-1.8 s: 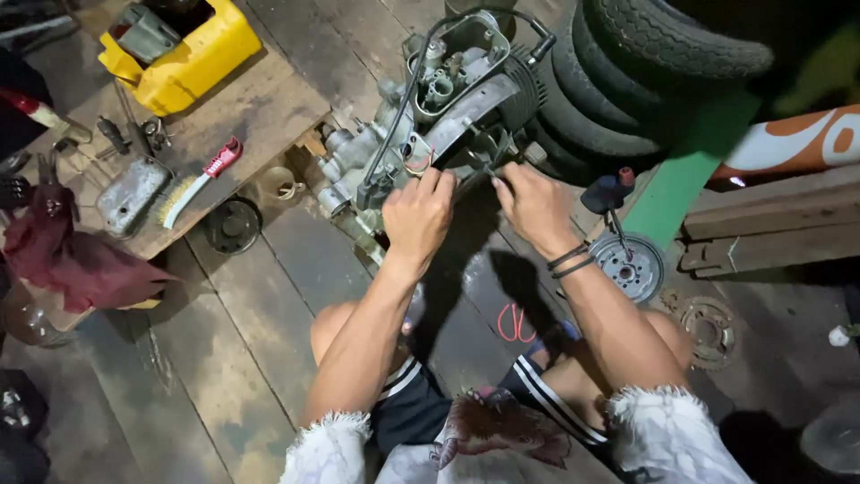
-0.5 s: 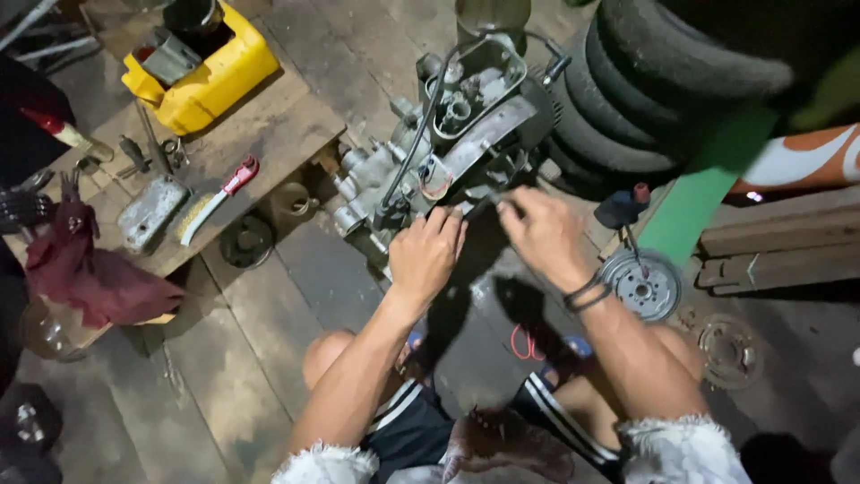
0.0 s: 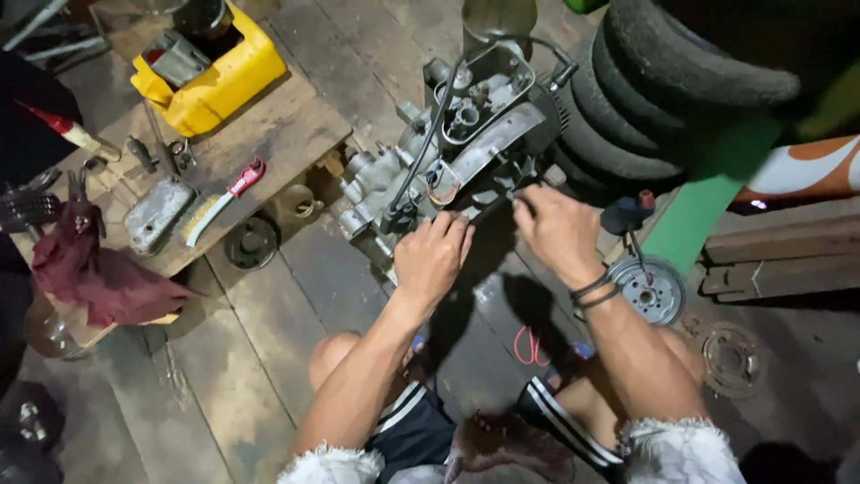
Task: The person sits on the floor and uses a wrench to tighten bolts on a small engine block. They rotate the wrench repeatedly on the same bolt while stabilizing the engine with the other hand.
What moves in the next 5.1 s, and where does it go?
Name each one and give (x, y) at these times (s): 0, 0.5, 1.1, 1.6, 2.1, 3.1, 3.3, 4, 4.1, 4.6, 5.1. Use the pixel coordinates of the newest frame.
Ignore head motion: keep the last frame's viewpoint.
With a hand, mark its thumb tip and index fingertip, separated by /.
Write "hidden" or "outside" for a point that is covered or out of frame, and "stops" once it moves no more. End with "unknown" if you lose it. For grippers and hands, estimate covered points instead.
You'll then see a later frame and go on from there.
small metal wrench: (508, 196) (498, 194) (498, 196) (517, 186) (530, 195) (523, 193) (527, 187) (518, 193) (519, 192) (509, 194) (526, 181)
left hand: (470, 228)/(461, 218) (472, 228)/(460, 219) (476, 229)/(460, 230) (475, 257)/(454, 237) (476, 262)/(454, 243) (473, 245)/(450, 245) (475, 248)/(451, 244) (479, 250)/(455, 239) (479, 250)/(455, 239) (482, 251)/(458, 234) (476, 241)/(454, 233)
right hand: (512, 201)/(519, 199) (506, 210)/(506, 198) (507, 211)/(509, 201) (527, 205)/(534, 194) (539, 204)/(545, 193) (526, 200)/(531, 194) (532, 196)/(537, 192) (519, 197)/(521, 195) (520, 195)/(522, 194) (509, 197)/(512, 195) (531, 187)/(532, 188)

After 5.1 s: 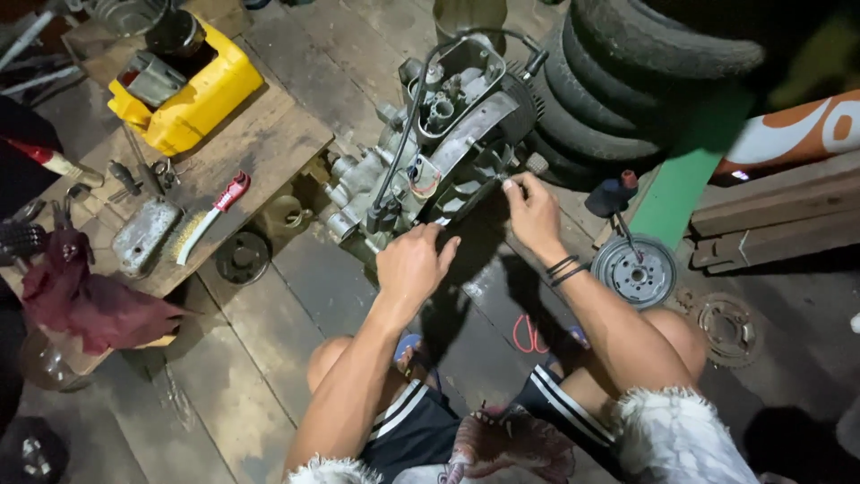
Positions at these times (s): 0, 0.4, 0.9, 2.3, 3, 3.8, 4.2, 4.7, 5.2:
small metal wrench: (503, 177) (495, 185) (511, 172) (475, 192) (522, 199) (477, 194) (486, 191) (523, 181) (488, 185)
right hand: (508, 183)/(509, 184) (499, 188)/(499, 189) (515, 178)/(515, 186) (487, 205)/(489, 195) (528, 209)/(537, 201) (489, 198)/(495, 191) (488, 196)/(496, 193) (525, 187)/(537, 186) (487, 190)/(494, 187)

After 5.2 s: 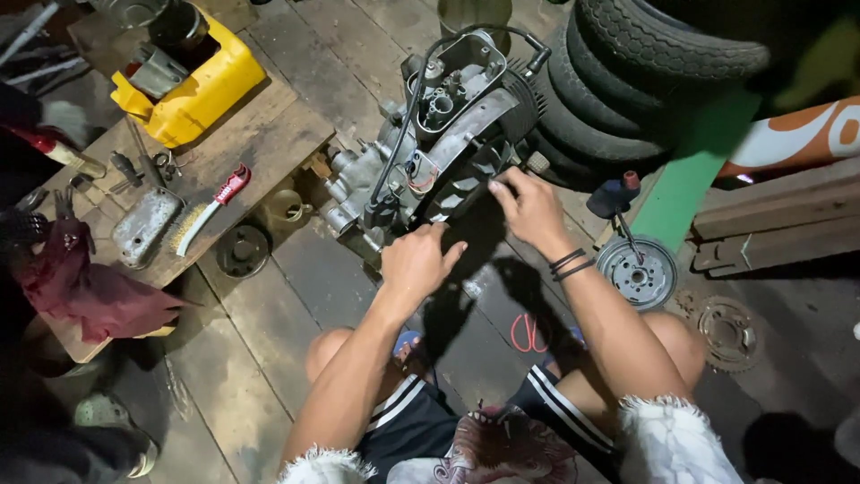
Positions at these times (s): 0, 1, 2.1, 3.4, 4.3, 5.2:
small metal wrench: (493, 179) (496, 180) (502, 175) (498, 183) (489, 189) (514, 174)
left hand: (464, 246)/(441, 228) (458, 228)/(440, 230) (455, 223)/(444, 222) (461, 223)/(448, 214) stops
right hand: (492, 184)/(498, 181) (498, 187)/(505, 178) (504, 180)/(508, 179) (496, 185)/(499, 185) (486, 191)/(491, 188) (516, 180)/(522, 175)

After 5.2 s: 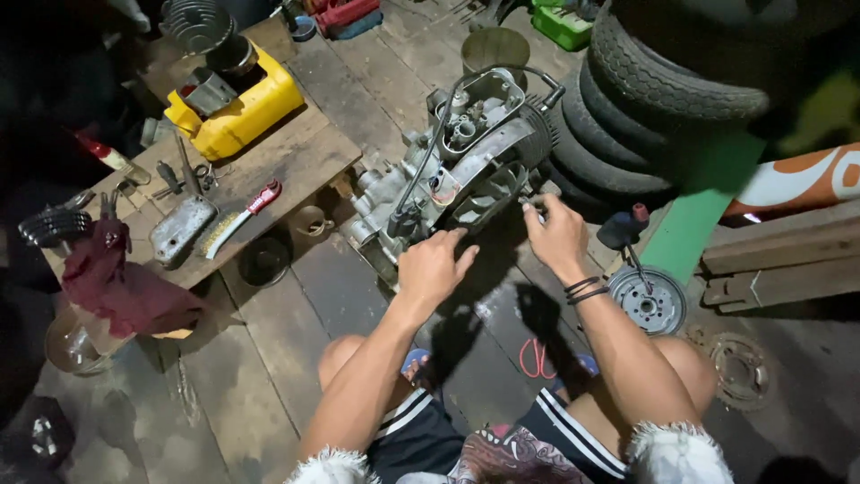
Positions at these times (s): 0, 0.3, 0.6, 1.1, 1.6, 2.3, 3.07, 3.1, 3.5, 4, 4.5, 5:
small metal wrench: (527, 202) (525, 201) (509, 197) (500, 211) (488, 216) (524, 203) (500, 213) (500, 212) (500, 207) (497, 209) (510, 199) (495, 208)
left hand: (476, 250)/(463, 233) (477, 252)/(463, 236) (480, 250)/(466, 234) (482, 255)/(468, 237) (481, 252)/(464, 228) (480, 253)/(465, 228) (485, 256)/(468, 231) (486, 255)/(468, 231) (486, 258)/(470, 233) stops
right hand: (528, 207)/(534, 203) (526, 208)/(530, 198) (517, 208)/(517, 196) (502, 216)/(508, 213) (494, 223)/(500, 217) (523, 210)/(535, 210) (498, 216)/(503, 211) (497, 215)/(503, 212) (499, 212)/(510, 212) (495, 214)/(503, 214) (503, 206)/(512, 204) (495, 210)/(502, 208)

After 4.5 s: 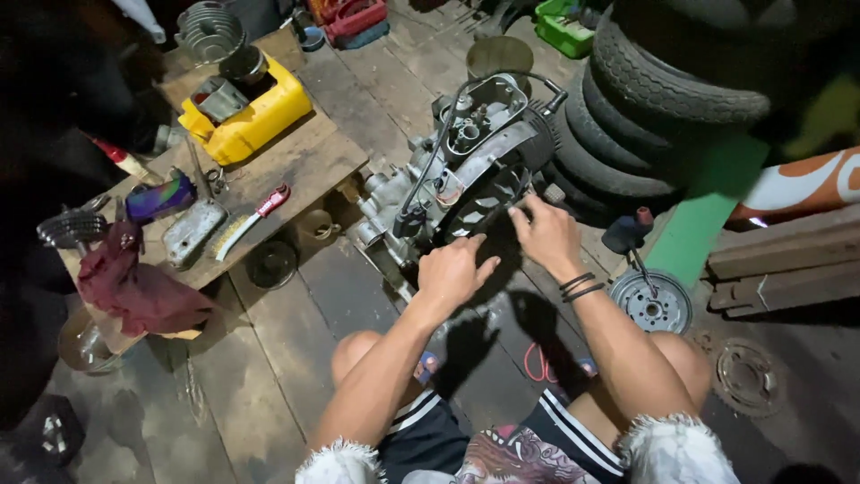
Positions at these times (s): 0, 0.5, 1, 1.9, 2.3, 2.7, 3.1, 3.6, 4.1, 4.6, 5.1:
small metal wrench: (519, 203) (504, 211) (507, 211) (512, 207) (531, 208) (505, 216) (536, 206) (517, 213) (523, 215) (491, 225) (526, 211)
right hand: (512, 209)/(521, 208) (504, 213)/(511, 212) (506, 215)/(513, 214) (508, 213)/(516, 211) (532, 212)/(539, 210) (505, 217)/(511, 220) (537, 210)/(543, 211) (513, 217)/(521, 220) (528, 223)/(536, 208) (501, 233)/(504, 219) (522, 211)/(529, 213)

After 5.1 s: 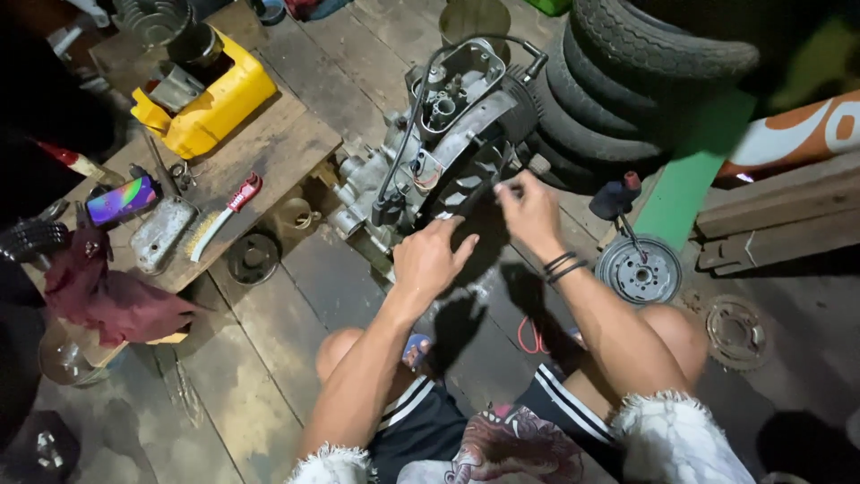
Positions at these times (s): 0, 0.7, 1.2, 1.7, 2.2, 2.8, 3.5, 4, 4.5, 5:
small metal wrench: (504, 187) (492, 193) (493, 199) (494, 188) (507, 185) (493, 188) (516, 171) (498, 184) (497, 181) (521, 176)
right hand: (500, 187)/(507, 188) (487, 191)/(497, 191) (498, 201)/(503, 200) (491, 192)/(505, 191) (512, 189)/(525, 190) (490, 195)/(500, 194) (510, 181)/(522, 184) (496, 187)/(505, 185) (496, 185)/(505, 184) (522, 177)/(533, 180)

